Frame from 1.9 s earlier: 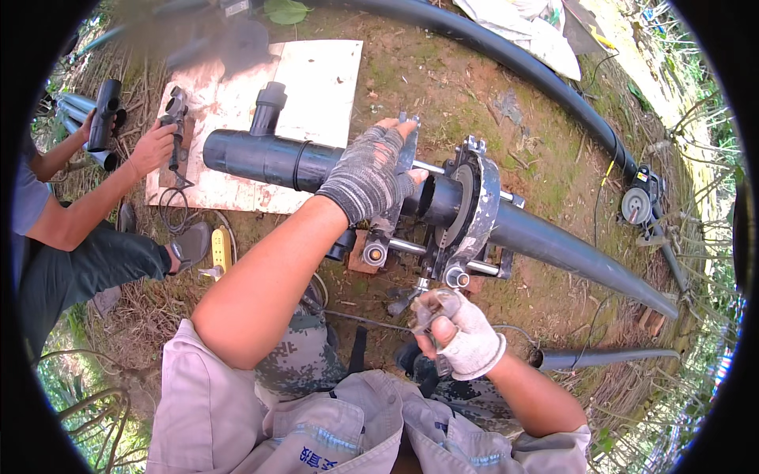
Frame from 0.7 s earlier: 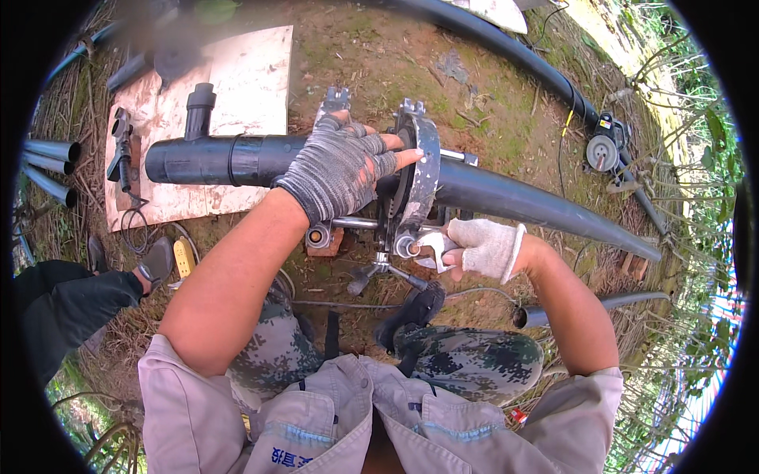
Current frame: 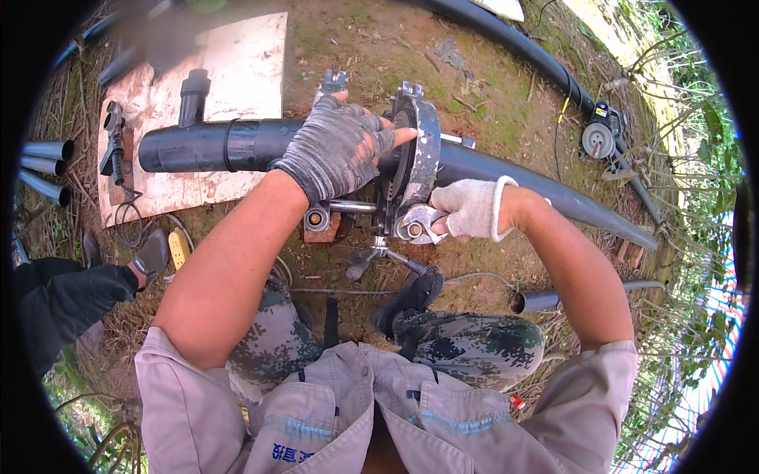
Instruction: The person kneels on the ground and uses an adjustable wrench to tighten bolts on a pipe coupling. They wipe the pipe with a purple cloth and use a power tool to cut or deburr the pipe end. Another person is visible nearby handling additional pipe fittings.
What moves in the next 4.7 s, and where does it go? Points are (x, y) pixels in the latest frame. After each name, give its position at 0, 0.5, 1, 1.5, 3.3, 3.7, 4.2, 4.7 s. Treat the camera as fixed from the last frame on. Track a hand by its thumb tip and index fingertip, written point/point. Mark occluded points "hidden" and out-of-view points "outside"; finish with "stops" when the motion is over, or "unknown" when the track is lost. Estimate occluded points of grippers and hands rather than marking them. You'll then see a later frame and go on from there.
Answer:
silver adjustable wrench: (463, 218) (398, 290) (469, 221) (398, 290) (477, 239) (464, 235) (416, 282) (458, 251)
left hand: (367, 161)/(402, 134) (377, 155)/(380, 154) (377, 152)/(379, 141) (383, 154)/(375, 146) (377, 146)/(376, 124) (374, 136)/(369, 122) (371, 134)/(369, 120) (372, 130)/(370, 118)
right hand: (437, 230)/(446, 230) (419, 255)/(403, 264) (440, 231)/(453, 222) (410, 250)/(401, 259) (458, 237)/(459, 236) (443, 232)/(441, 234) (413, 243)/(412, 255) (437, 238)/(437, 244)

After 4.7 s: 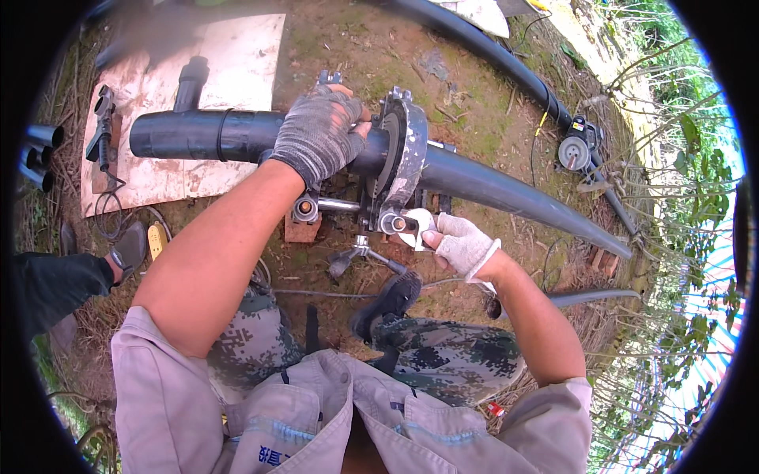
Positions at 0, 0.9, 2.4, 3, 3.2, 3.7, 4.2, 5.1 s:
silver adjustable wrench: (441, 249) (437, 269) (350, 276) (392, 279) (352, 276) (423, 269) (389, 289) (428, 262)
left hand: (364, 128)/(362, 117) (356, 123)/(364, 115) (337, 120)/(354, 118) (339, 116)/(352, 114) (343, 117)/(355, 116) (345, 118)/(358, 117) (338, 118)/(352, 116) (338, 120)/(351, 118)
right hand: (421, 236)/(420, 242) (421, 239)/(420, 249) (381, 237)/(356, 262) (390, 235)/(384, 249) (380, 239)/(362, 253) (405, 234)/(401, 247) (393, 244)/(385, 255) (407, 232)/(407, 247)

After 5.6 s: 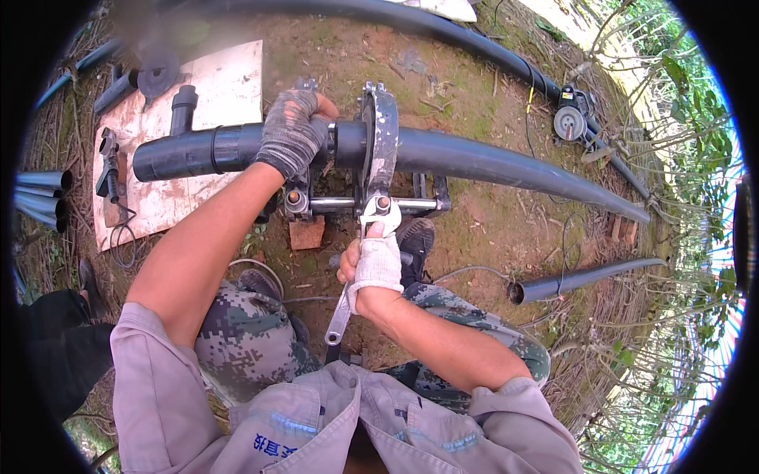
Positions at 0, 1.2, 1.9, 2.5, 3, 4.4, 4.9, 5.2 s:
silver adjustable wrench: (359, 270) (415, 246) (425, 249) (404, 264) (410, 269) (423, 250) (417, 238) (415, 239)
left hand: (319, 117)/(329, 112) (318, 113)/(327, 110) (315, 114)/(326, 110) (321, 110)/(329, 106) (310, 114)/(325, 109) (318, 116)/(326, 114) (305, 108)/(316, 102) (307, 110)/(318, 104)
right hand: (380, 220)/(363, 238) (398, 216)/(394, 233) (404, 218)/(405, 232) (392, 223)/(387, 240) (399, 230)/(393, 245) (404, 218)/(402, 237) (391, 209)/(390, 228) (396, 228)/(399, 243)

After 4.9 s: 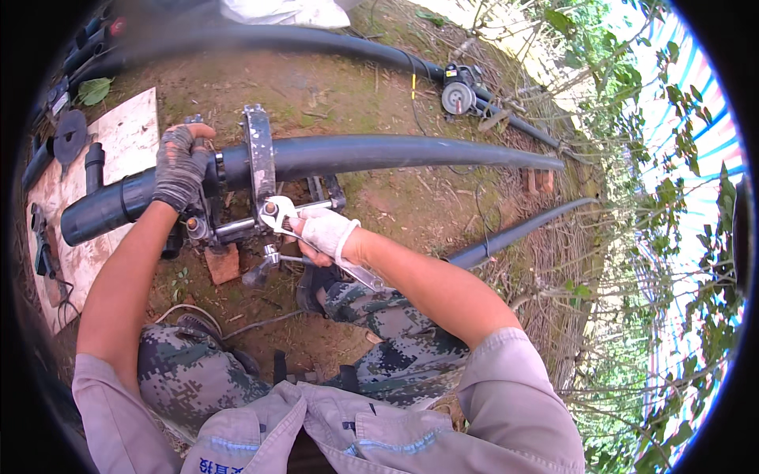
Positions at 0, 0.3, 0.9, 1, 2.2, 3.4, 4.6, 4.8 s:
silver adjustable wrench: (318, 243) (316, 244) (288, 279) (268, 282) (297, 279) (321, 245) (315, 277) (329, 242)
right hand: (286, 221)/(291, 240) (295, 238)/(302, 252) (275, 253)/(271, 268) (263, 253)/(255, 265) (285, 255)/(280, 268) (306, 244)/(308, 251) (303, 253)/(298, 272) (310, 230)/(316, 250)

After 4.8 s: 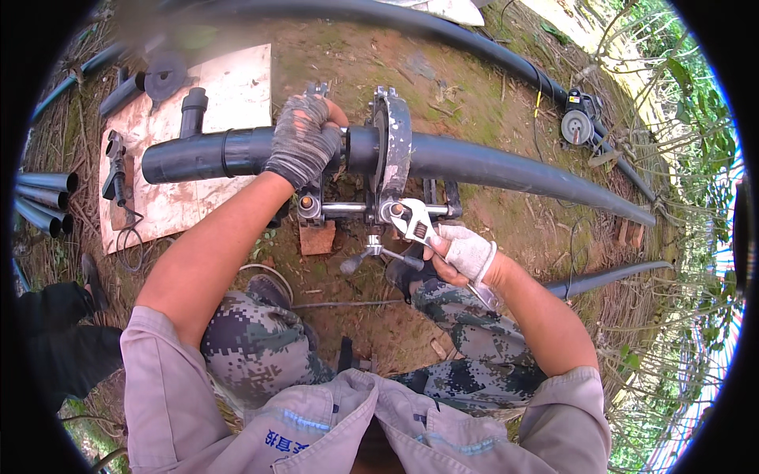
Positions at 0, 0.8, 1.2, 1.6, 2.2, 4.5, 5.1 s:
silver adjustable wrench: (445, 252) (433, 252) (424, 260) (414, 270) (402, 273) (402, 276) (361, 274)
right hand: (430, 236)/(429, 256) (421, 242)/(424, 256) (415, 249)/(415, 263) (408, 251)/(404, 266) (402, 250)/(394, 265) (391, 255)/(389, 267) (358, 241)/(358, 254)

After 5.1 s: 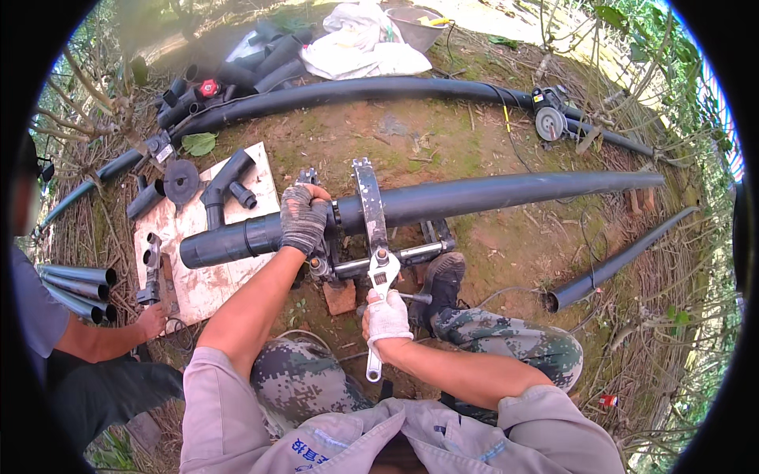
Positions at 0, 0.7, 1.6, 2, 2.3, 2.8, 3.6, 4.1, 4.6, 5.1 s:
silver adjustable wrench: (378, 314) (402, 358) (409, 357) (409, 357) (409, 357) (409, 357) (410, 362) (402, 352) stops
left hand: (321, 201)/(327, 200) (319, 196)/(326, 191) (319, 203)/(323, 191) (314, 209)/(321, 196) (314, 198)/(322, 187) (320, 198)/(322, 178) (269, 190)/(268, 176) (246, 183)/(243, 171) (297, 255)/(299, 254) (331, 315)/(331, 311)
right hand: (372, 290)/(375, 300) (393, 346)/(401, 345) (401, 313)/(406, 304) (405, 318)/(413, 309) (421, 323)/(418, 315) (420, 377)/(425, 374) (408, 374)/(418, 370) (403, 367)/(414, 362) (397, 370)/(401, 363) (395, 370)/(402, 358)

